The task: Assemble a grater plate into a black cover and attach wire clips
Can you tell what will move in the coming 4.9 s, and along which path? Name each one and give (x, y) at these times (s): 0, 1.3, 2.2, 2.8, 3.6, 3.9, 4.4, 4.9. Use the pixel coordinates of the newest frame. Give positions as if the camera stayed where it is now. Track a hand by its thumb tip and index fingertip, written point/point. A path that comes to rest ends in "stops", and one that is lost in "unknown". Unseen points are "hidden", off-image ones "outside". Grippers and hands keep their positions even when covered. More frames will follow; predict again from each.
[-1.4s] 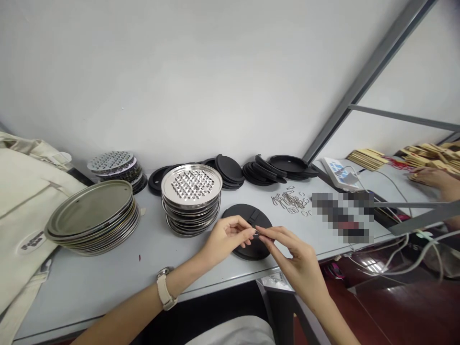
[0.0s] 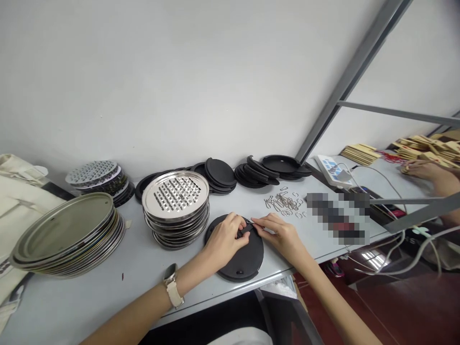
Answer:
left hand: (248, 233)/(246, 231) (248, 234)/(246, 231) (247, 234)/(246, 232) (248, 234)/(246, 232) (247, 234)/(246, 233) (248, 235)/(246, 234) (245, 222)/(252, 224) (245, 217)/(253, 222)
right hand: (256, 228)/(248, 222) (258, 228)/(256, 228) (255, 226)/(246, 222) (256, 230)/(246, 224) (256, 233)/(243, 226) (255, 233)/(243, 226) (258, 233)/(246, 225) (258, 232)/(248, 221)

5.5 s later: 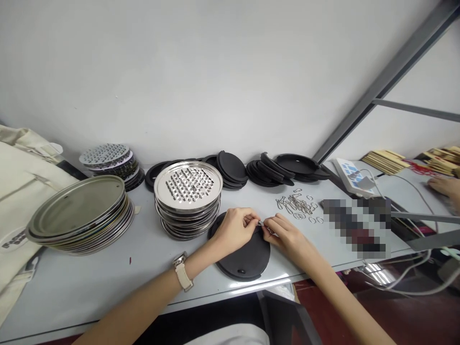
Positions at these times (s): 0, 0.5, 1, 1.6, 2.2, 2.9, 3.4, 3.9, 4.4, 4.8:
left hand: (257, 220)/(262, 224) (255, 218)/(262, 222) (254, 220)/(259, 221) (262, 220)/(262, 220) (254, 218)/(263, 223) (251, 219)/(260, 226) (252, 220)/(260, 229) (253, 218)/(262, 222) (255, 215)/(262, 218) (255, 233)/(256, 229)
right hand: (266, 228)/(268, 237) (264, 226)/(267, 235) (263, 226)/(271, 238) (268, 227)/(268, 233) (265, 225)/(269, 235) (264, 225)/(267, 232) (268, 226)/(270, 230) (266, 225)/(263, 226) (266, 227)/(259, 221) (269, 228)/(261, 219)

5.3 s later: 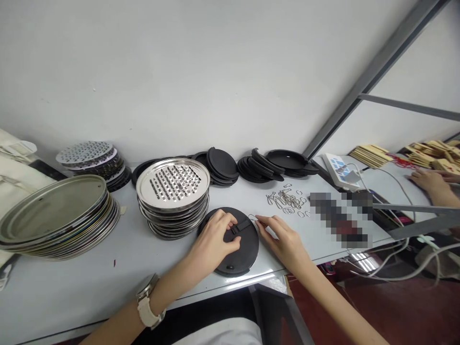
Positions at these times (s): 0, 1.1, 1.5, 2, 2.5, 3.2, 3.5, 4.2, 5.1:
small metal wire clip: (252, 218) (250, 218) (248, 217) (246, 215) (250, 219) (250, 220) (248, 219) (246, 216) (241, 215)
left hand: (237, 238)/(239, 229) (244, 227)/(245, 225) (244, 228)/(245, 226) (247, 218)/(245, 217) (250, 218)/(252, 218) (247, 218)/(253, 220) (244, 215)/(253, 220) (239, 213)/(250, 218) (235, 214)/(242, 225)
right hand: (261, 227)/(255, 220) (255, 222)/(252, 226) (250, 222)/(255, 231) (255, 219)/(247, 218) (257, 223)/(253, 217) (251, 221)/(252, 233) (248, 221)/(251, 231) (244, 217)/(251, 227) (238, 223)/(253, 225)

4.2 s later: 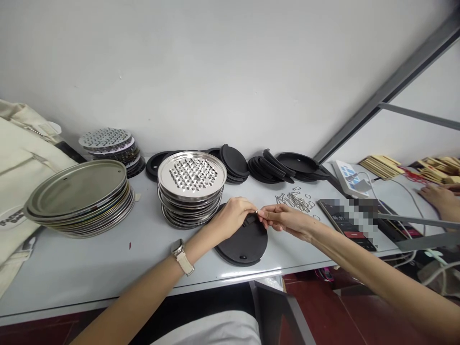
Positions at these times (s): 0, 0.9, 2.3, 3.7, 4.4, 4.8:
left hand: (251, 209)/(261, 215) (247, 210)/(253, 221) (251, 206)/(256, 210) (252, 207)/(259, 212) (253, 210)/(257, 216) (253, 212)/(258, 218)
right hand: (257, 213)/(263, 223) (251, 218)/(265, 221) (259, 212)/(261, 221) (264, 216)/(264, 222) (264, 218)/(262, 224) (264, 222)/(261, 228)

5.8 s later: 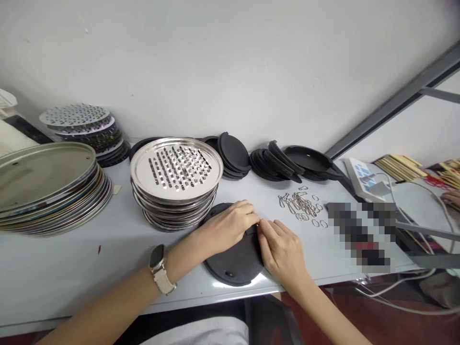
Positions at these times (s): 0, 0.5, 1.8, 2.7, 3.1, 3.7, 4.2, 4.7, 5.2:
round black plastic cover: (232, 244) (232, 246) (230, 252) (233, 255) (232, 254) (234, 259) stops
small metal wire clip: (257, 222) (259, 225) (260, 238) (263, 245) (262, 237) (261, 241) (261, 241) (261, 241) (260, 245)
left hand: (247, 219)/(257, 230) (251, 222)/(258, 235) (259, 285)/(268, 238) (257, 276)/(274, 239) (255, 249)/(260, 242) (256, 251)/(269, 241) (258, 252)/(270, 239) (258, 252)/(270, 241) (261, 257)/(276, 247)
right hand: (262, 230)/(257, 236) (262, 233)/(260, 242) (261, 244)/(263, 261) (264, 253)/(273, 279) (264, 246)/(268, 266) (262, 251)/(266, 267) (262, 252)/(262, 266) (262, 253)/(262, 267) (263, 252)/(267, 273)

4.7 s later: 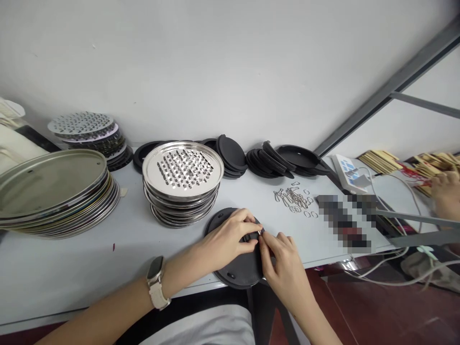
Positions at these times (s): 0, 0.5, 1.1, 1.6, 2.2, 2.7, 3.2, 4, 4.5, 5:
round black plastic cover: (235, 248) (235, 248) (236, 247) (238, 248) (239, 249) (243, 248) (242, 231) (250, 234) stops
small metal wire clip: (260, 232) (260, 235) (261, 235) (263, 233) (270, 225) (271, 206) (271, 192) (263, 204) (262, 207) (259, 204)
left hand: (258, 241)/(268, 231) (261, 244)/(273, 235) (260, 244)/(272, 238) (261, 240)/(267, 236) (267, 282)/(257, 216) (268, 242)/(244, 207) (260, 216)/(238, 192) (263, 200)/(263, 201) (260, 205)/(264, 207) (253, 203)/(262, 205)
right hand: (261, 242)/(262, 254) (262, 241)/(267, 258) (265, 236)/(271, 244) (269, 241)/(266, 239) (279, 234)/(278, 244) (277, 212)/(277, 223) (275, 196)/(274, 205) (268, 206)/(267, 216) (268, 215)/(262, 206) (266, 210)/(258, 209)

